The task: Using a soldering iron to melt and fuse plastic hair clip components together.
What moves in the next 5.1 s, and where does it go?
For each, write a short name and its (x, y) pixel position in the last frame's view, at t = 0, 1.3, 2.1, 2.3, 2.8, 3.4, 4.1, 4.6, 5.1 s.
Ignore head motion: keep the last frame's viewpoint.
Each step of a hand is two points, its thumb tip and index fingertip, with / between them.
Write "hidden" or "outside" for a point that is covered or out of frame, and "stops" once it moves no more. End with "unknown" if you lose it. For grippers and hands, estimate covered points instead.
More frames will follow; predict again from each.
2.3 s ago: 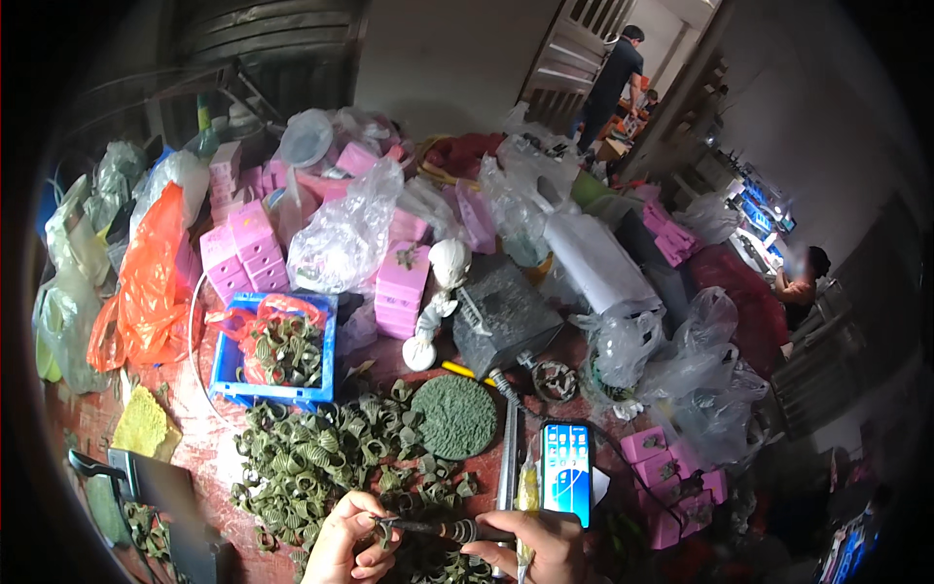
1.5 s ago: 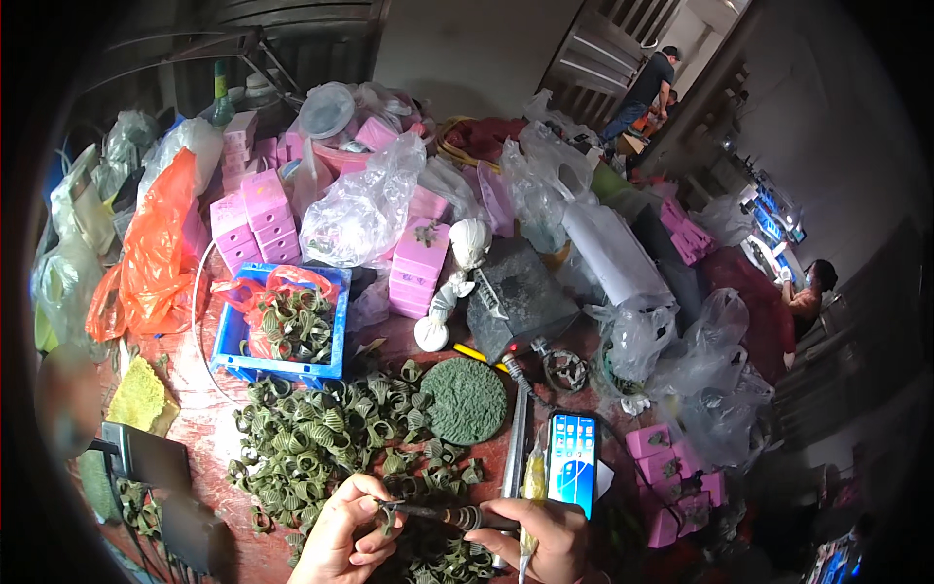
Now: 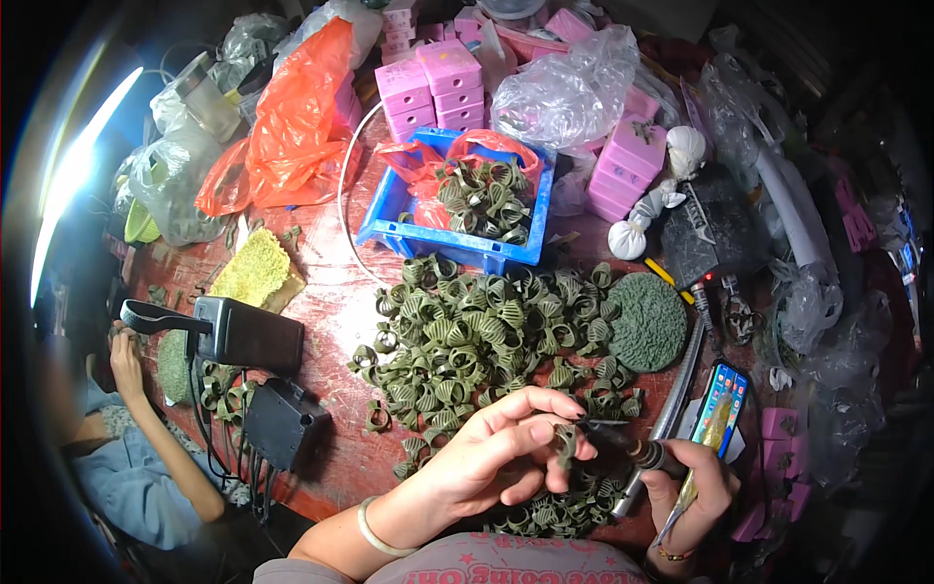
soldering iron: (645, 454) (649, 453) (652, 449) (654, 449) (656, 451) (656, 448) (670, 444) (659, 449) (675, 419)
yellow-handled metal pick: (700, 460) (703, 465) (701, 462) (703, 462) (704, 464) (704, 465) (709, 467) (705, 466) (705, 440)
green ribbed ring piece: (565, 441) (556, 410) (556, 409) (557, 409) (557, 410) (559, 428) (567, 426) (568, 428) hidden
left hand: (543, 421)/(565, 409) (552, 432)/(550, 393) (551, 431)/(549, 393) (552, 432)/(551, 394) (552, 431)/(551, 396) (570, 444)/(563, 407) (551, 432)/(573, 412) (543, 412)/(582, 406) (554, 426)/(586, 438)
right hand: (632, 472)/(669, 444) (633, 474)/(671, 444) (632, 469)/(672, 441) (637, 470)/(674, 440) (636, 472)/(676, 441) (640, 470)/(675, 443) (652, 462)/(682, 440) (643, 469)/(678, 442) (646, 437)/(676, 422)

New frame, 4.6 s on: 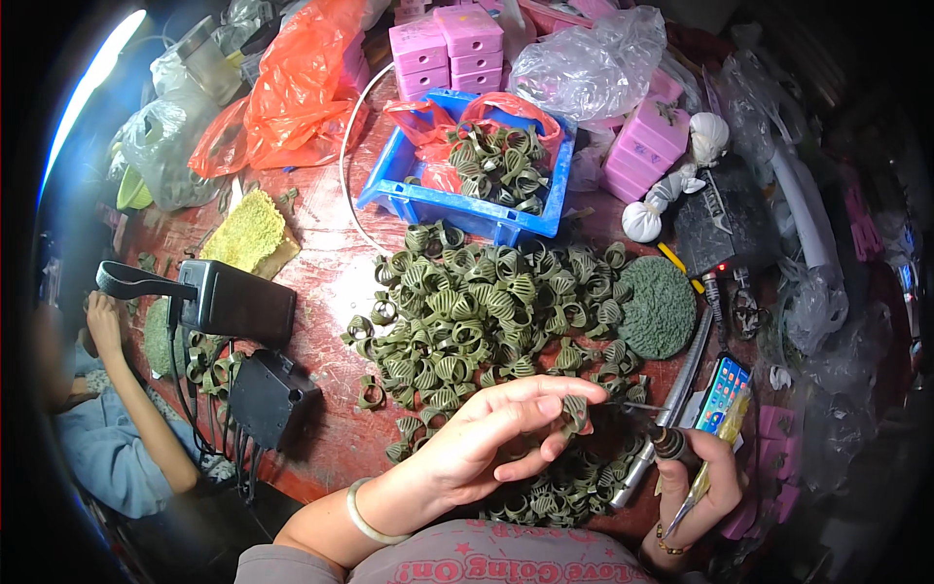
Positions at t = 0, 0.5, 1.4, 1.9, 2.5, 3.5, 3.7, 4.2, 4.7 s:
soldering iron: (667, 441) (681, 411) (646, 469) (654, 461) (654, 405) (660, 447) (663, 442) (657, 459) (637, 395)
yellow-handled metal pick: (712, 461) (709, 435) (676, 447) (679, 453) (682, 430) (672, 457) (677, 459) (678, 457) (666, 422)
green ribbed ring piece: hidden hidden (605, 451) (606, 451) (579, 437) (605, 448) (604, 446) (603, 451) (572, 442)
left hand: (553, 397)/(591, 392) (563, 412)/(594, 426) (591, 478)/(618, 426) (597, 479)/(618, 437) (581, 448)/(591, 432) (594, 474)/(610, 431) (596, 471)/(610, 433) (598, 476)/(611, 428) (583, 458)/(590, 441)
right hand: (651, 461)/(685, 435) (650, 428)/(681, 414) (605, 468)/(639, 452) (620, 463)/(644, 450) (630, 423)/(656, 414) (611, 459)/(640, 445) (614, 456)/(641, 443) (616, 465)/(643, 448) (619, 415)/(638, 392)

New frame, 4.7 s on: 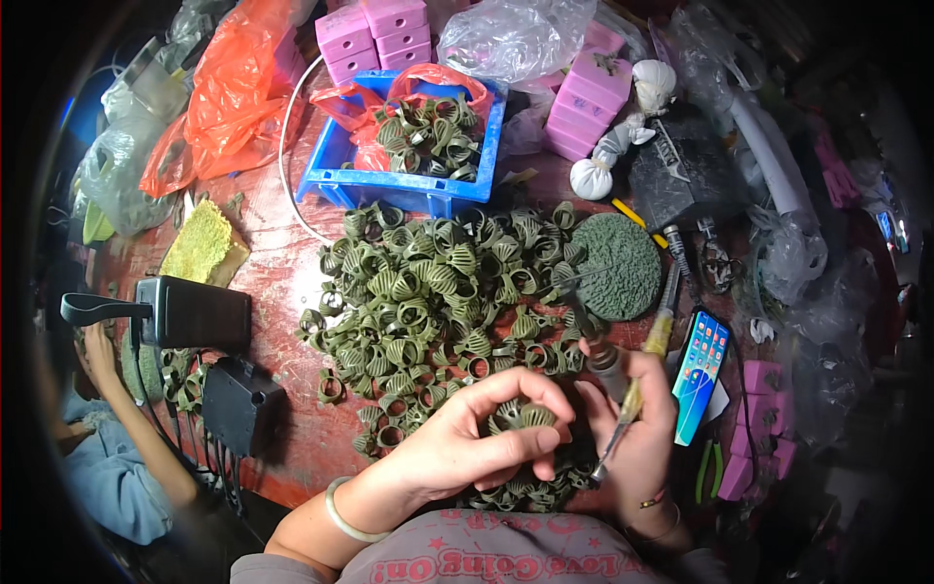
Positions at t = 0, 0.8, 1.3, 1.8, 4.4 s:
soldering iron: (604, 361) (607, 419) (665, 340) (633, 408) hidden
yellow-handled metal pick: (639, 387) (651, 418) (705, 387) (696, 426) hidden
green ribbed ring piece: (536, 418) (568, 414) (544, 386) (531, 375) (531, 379)
left hand: (549, 434)/(555, 414) (558, 434)/(568, 399) (526, 409)/(537, 366) (510, 393)/(524, 357) (509, 395)/(526, 363)
right hand: (588, 384)/(604, 358) (579, 430)/(618, 397) (668, 362)/(689, 354) (623, 431)/(665, 397) unknown

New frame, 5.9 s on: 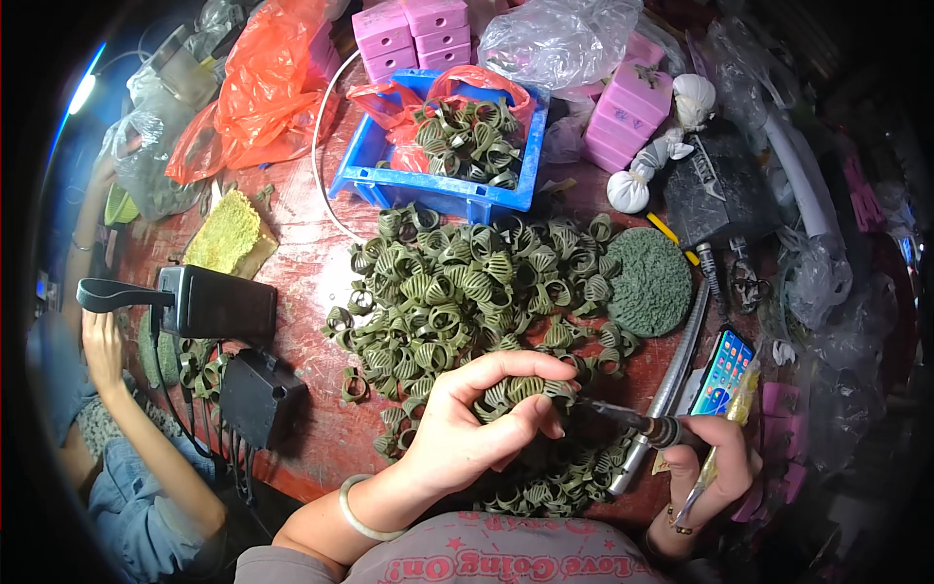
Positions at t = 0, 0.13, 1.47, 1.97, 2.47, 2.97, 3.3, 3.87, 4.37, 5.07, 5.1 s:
soldering iron: (661, 431) (655, 429) (648, 426) (651, 428) (651, 428) (648, 427) (653, 430) (652, 429) (656, 430) (701, 419) (701, 419)
yellow-handled metal pick: (718, 450) (714, 448) (709, 447) (711, 448) (711, 448) (709, 448) (713, 449) (712, 448) (715, 448) (738, 447) (738, 447)
right hand: (649, 454)/(692, 423) (644, 452)/(689, 422) (645, 446)/(686, 423) (645, 447)/(688, 423) (644, 449)/(688, 423) (641, 449)/(685, 425) (643, 451)/(688, 424) (645, 449)/(689, 425) (647, 453)/(691, 424) (706, 439)/(713, 420) (707, 439)/(713, 421)

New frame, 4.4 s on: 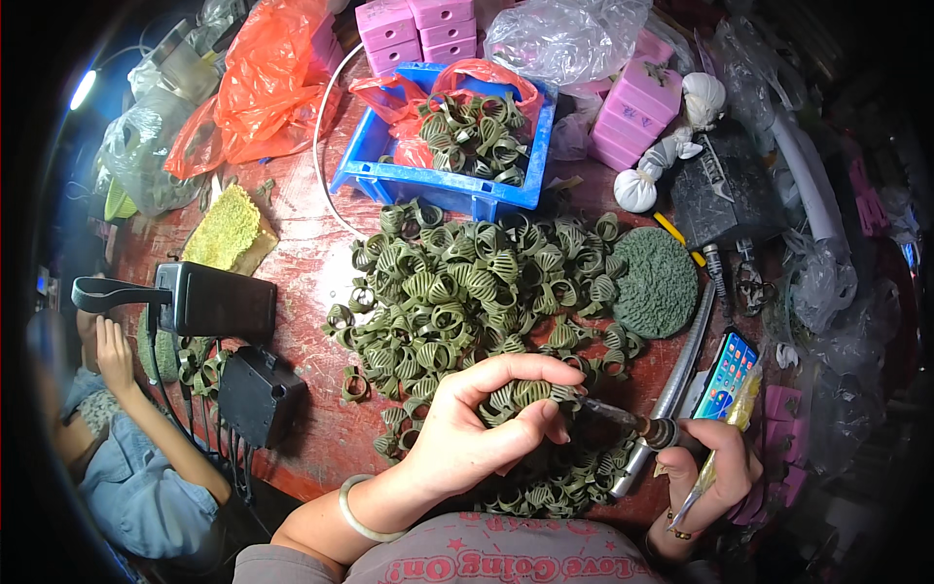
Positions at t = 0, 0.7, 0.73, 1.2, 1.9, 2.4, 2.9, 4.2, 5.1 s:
soldering iron: (660, 434) (705, 422) (704, 422) (702, 423) (699, 425) (699, 424) stops
yellow-handled metal pick: (718, 453) (741, 451) (741, 452) (739, 452) stops
right hand: (651, 457)/(694, 428) (710, 443)/(717, 424) (710, 443)/(716, 424) (704, 443)/(714, 425) (702, 446)/(711, 427) (701, 445)/(711, 427) stops

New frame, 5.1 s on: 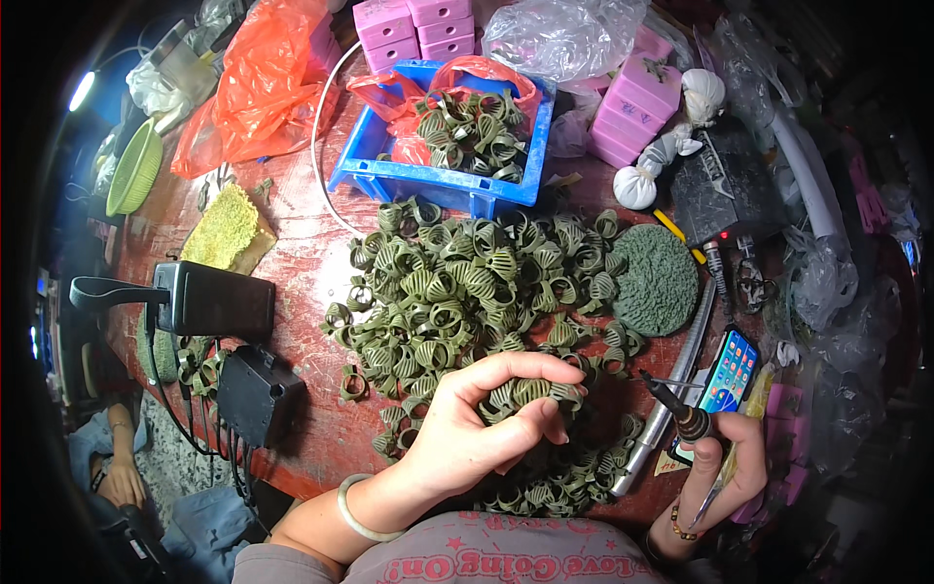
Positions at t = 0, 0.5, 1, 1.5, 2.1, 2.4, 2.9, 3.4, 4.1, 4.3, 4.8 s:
soldering iron: (692, 423) (691, 423) (690, 425) (689, 426) (663, 430) (654, 428) (655, 427) (654, 426) (660, 428) (665, 428) (668, 426)
yellow-handled metal pick: (733, 453) (732, 451) (731, 452) (730, 453) (718, 452) (714, 450) (713, 449) (712, 448) (716, 450) stops
right hand: (694, 442)/(707, 426) (693, 443)/(707, 425) (691, 444)/(707, 426) (689, 445)/(707, 425) (656, 451)/(694, 428) (646, 452)/(686, 426) (646, 450)/(686, 425) (646, 448)/(686, 425) (650, 450)/(690, 424) (657, 449)/(692, 422) (660, 446)/(695, 424)

